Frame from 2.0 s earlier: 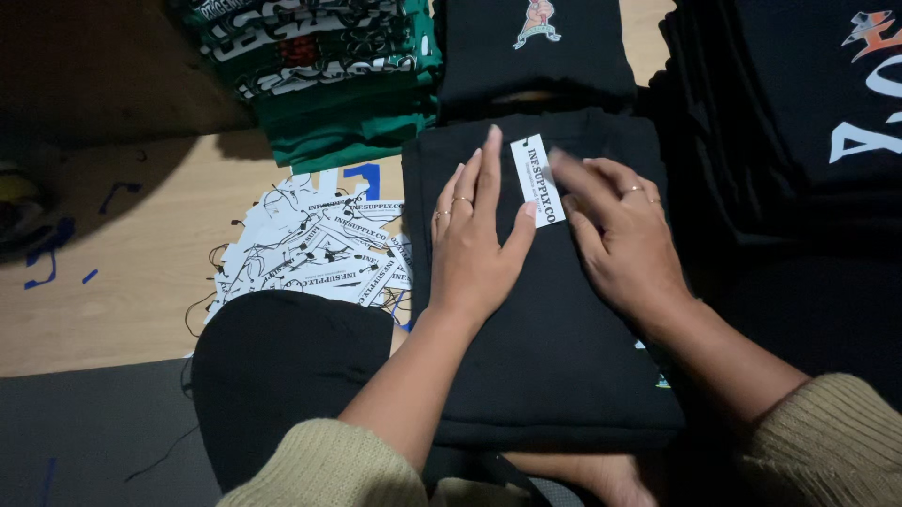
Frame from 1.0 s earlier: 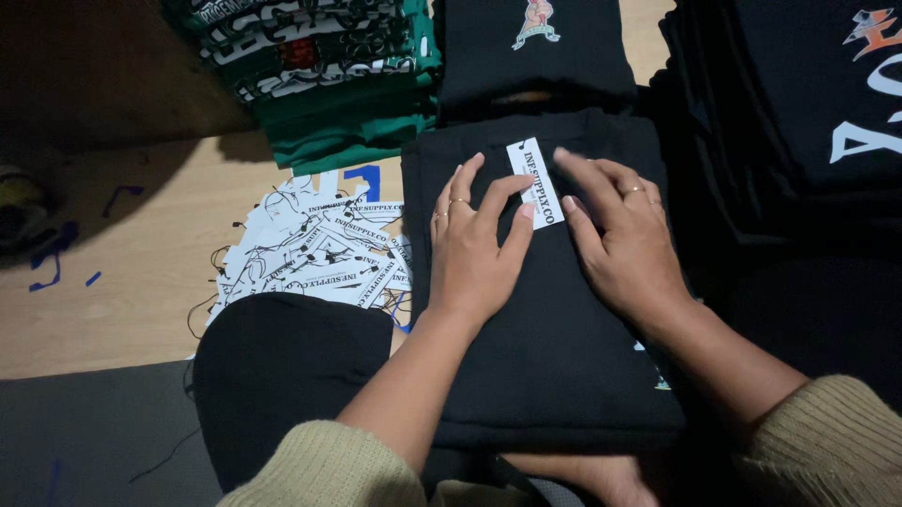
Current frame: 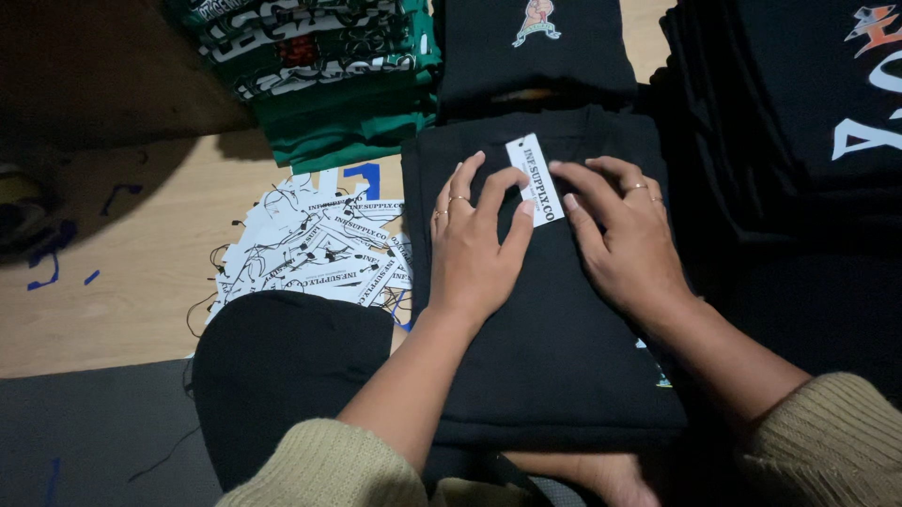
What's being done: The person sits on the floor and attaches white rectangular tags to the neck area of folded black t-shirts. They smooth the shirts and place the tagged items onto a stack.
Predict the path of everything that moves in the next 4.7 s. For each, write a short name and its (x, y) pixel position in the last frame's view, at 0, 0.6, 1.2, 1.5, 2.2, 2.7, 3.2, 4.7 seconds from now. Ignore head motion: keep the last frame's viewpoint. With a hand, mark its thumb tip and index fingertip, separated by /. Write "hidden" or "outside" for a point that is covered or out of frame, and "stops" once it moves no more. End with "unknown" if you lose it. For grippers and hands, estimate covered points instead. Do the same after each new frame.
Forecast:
folded black t-shirt with small green cartoon print: (543, 275) (543, 275) (543, 275) (543, 275) (550, 272) (550, 274) (582, 203) (881, 44)
left hand: (525, 208)/(521, 179) (523, 208)/(522, 172) (495, 190)/(482, 156) (463, 205)/(437, 182) (430, 207)/(414, 202) (434, 208)/(414, 205) (451, 130)/(433, 129) (760, 19)/(738, 53)
right hand: (573, 202)/(557, 165) (569, 202)/(549, 165) (601, 200)/(609, 162) (616, 201)/(656, 168) (619, 210)/(643, 205) (625, 213)/(643, 216) (693, 136)/(706, 125) outside

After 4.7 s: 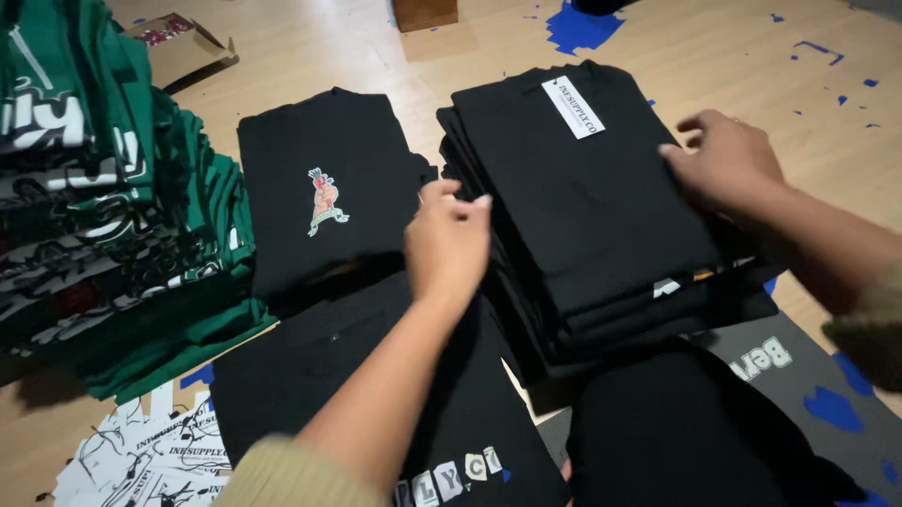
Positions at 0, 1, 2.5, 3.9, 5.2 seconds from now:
folded black t-shirt with small green cartoon print: (592, 183) (545, 195) stops
white INF.SUPPLY.CO tag: hidden hidden hidden (321, 440) (294, 474)
left hand: (484, 199)/(484, 221) (345, 416)/(309, 370) (157, 483)/(157, 485) (273, 414)/(272, 414) (377, 425)/(367, 406)
right hand: (661, 146)/(682, 127) (368, 429)/(369, 361) (364, 422)/(362, 362) (384, 415)/(377, 420) (377, 395)/(387, 429)

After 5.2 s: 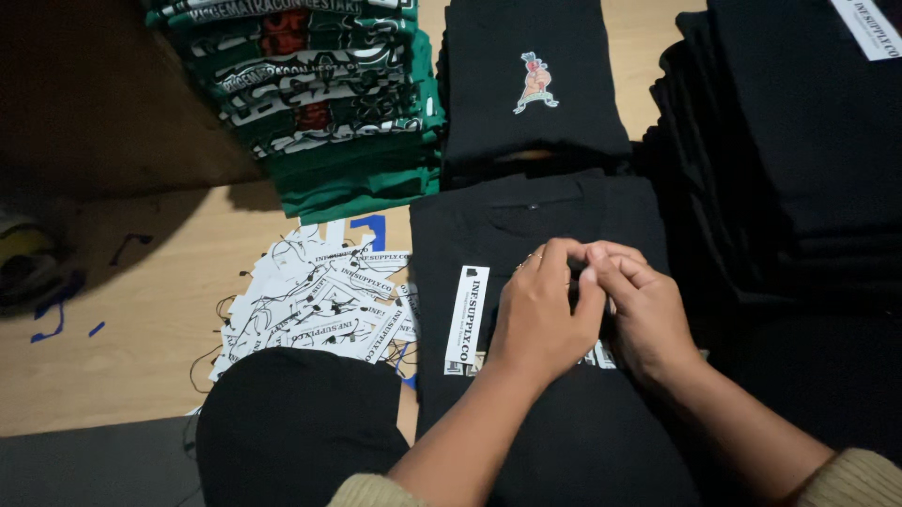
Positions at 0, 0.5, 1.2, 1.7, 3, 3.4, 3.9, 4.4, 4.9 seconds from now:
white INF.SUPPLY.CO tag: (467, 320) (467, 320) (467, 320) (467, 320) hidden hidden hidden (514, 238) (532, 242)
left hand: (593, 274)/(584, 257) (577, 269)/(577, 269) (511, 213)/(502, 217) (513, 212)/(509, 216) (522, 206)/(522, 208) (517, 209)/(522, 209) (522, 208)/(521, 214) (499, 237)/(493, 217) (536, 251)/(503, 227)
right hand: (586, 254)/(581, 289) (593, 243)/(581, 278) (531, 204)/(553, 204) (535, 202)/(555, 204) (533, 206)/(540, 195) (546, 200)/(549, 195) (618, 180)/(619, 179) (600, 261)/(599, 259) (578, 260)/(574, 252)

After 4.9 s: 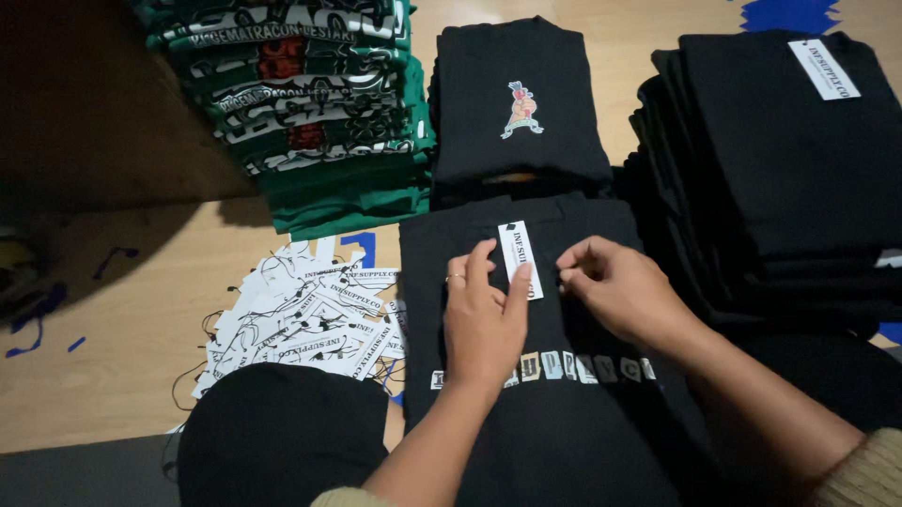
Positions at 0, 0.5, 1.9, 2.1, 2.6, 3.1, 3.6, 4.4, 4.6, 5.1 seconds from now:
left hand: (523, 269)/(493, 245) (544, 293)/(509, 252) (511, 273)/(509, 247) (509, 273)/(510, 248) (524, 274)/(510, 247) stops
right hand: (564, 277)/(560, 269) (554, 252)/(539, 251) (526, 264)/(548, 265) (540, 271)/(539, 262) (533, 280)/(544, 223) (534, 283)/(528, 255) (535, 281)/(524, 247) (531, 269)/(525, 258) (531, 268)/(532, 247) (526, 263)/(534, 274)

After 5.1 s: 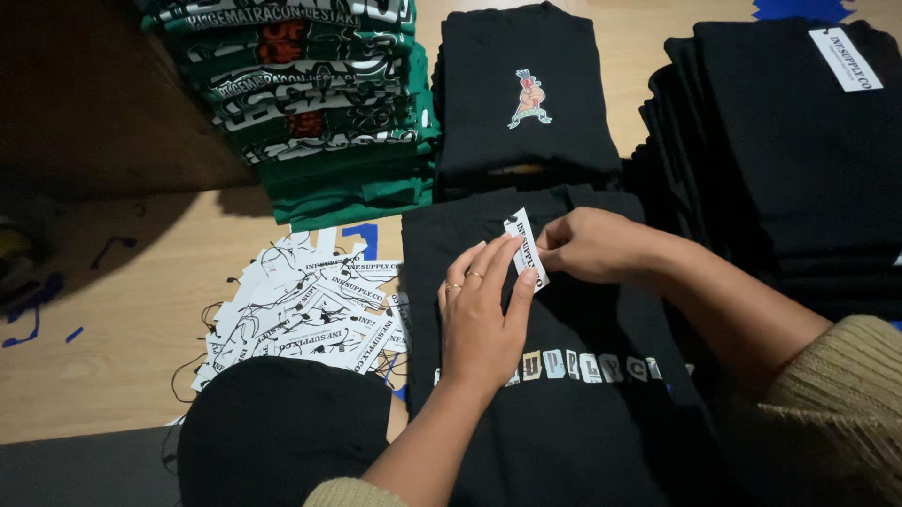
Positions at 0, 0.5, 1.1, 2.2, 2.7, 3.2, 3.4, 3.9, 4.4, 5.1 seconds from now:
left hand: (532, 274)/(518, 241) (530, 273)/(519, 243) (518, 272)/(519, 245) (523, 268)/(506, 229) (514, 275)/(490, 236) (513, 281)/(509, 247) (513, 279)/(511, 245) (514, 281)/(504, 241) (516, 279)/(505, 240) (527, 279)/(516, 242)
right hand: (533, 256)/(542, 267) (541, 275)/(547, 274) (532, 284)/(560, 256) (570, 260)/(572, 222) (572, 270)/(583, 220) (567, 271)/(565, 240) (568, 273)/(590, 212) (556, 277)/(577, 215) (556, 281)/(546, 244) (554, 284)/(535, 246)

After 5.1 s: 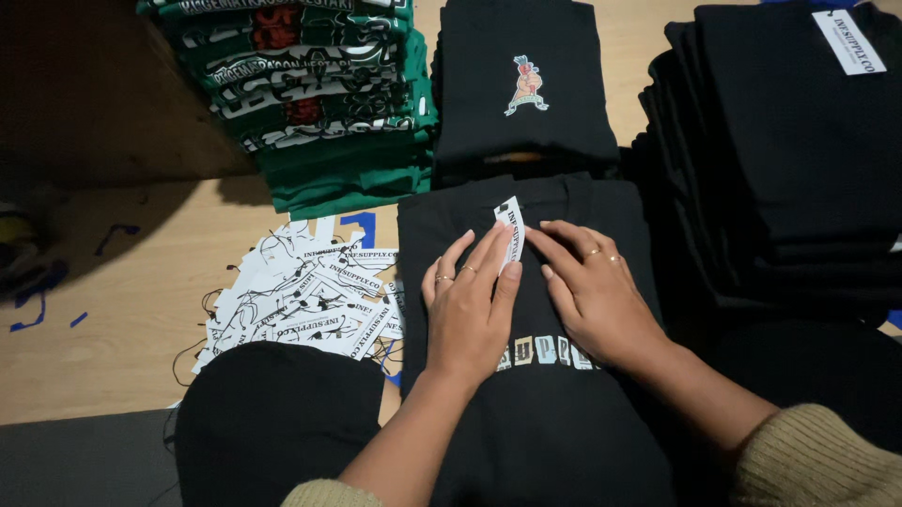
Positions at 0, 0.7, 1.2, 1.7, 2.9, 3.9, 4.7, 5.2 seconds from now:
left hand: (517, 266)/(508, 229) (517, 266)/(509, 231) (527, 269)/(511, 231) (526, 273)/(510, 234) (429, 287)/(397, 260) (441, 286)/(403, 279) (465, 254)/(437, 263) (424, 271)/(407, 271)
right hand: (546, 272)/(528, 233) (547, 271)/(533, 231) (539, 267)/(536, 237) (533, 243)/(544, 233) (603, 277)/(634, 250) (633, 259)/(647, 247) (658, 274)/(681, 286) (622, 265)/(629, 257)

